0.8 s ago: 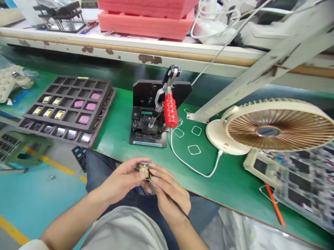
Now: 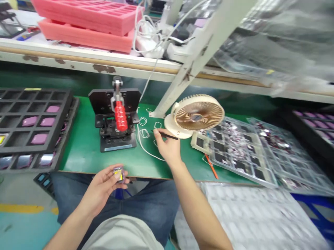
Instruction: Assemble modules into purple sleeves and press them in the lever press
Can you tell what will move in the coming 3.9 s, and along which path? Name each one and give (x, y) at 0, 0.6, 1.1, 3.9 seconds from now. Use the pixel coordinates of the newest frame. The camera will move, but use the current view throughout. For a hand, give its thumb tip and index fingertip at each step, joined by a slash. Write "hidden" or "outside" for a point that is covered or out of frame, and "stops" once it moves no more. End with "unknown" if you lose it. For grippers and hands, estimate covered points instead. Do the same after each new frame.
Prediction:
purple sleeve with yellow module: (119, 174) (128, 180) (131, 181) hidden
black tweezers: (166, 135) (261, 147) (266, 140) outside
left hand: (122, 172)/(124, 165) (133, 179)/(129, 170) (135, 180)/(131, 170) unknown
right hand: (155, 130)/(154, 130) (248, 144)/(243, 144) (251, 137)/(251, 139) (297, 249)/outside

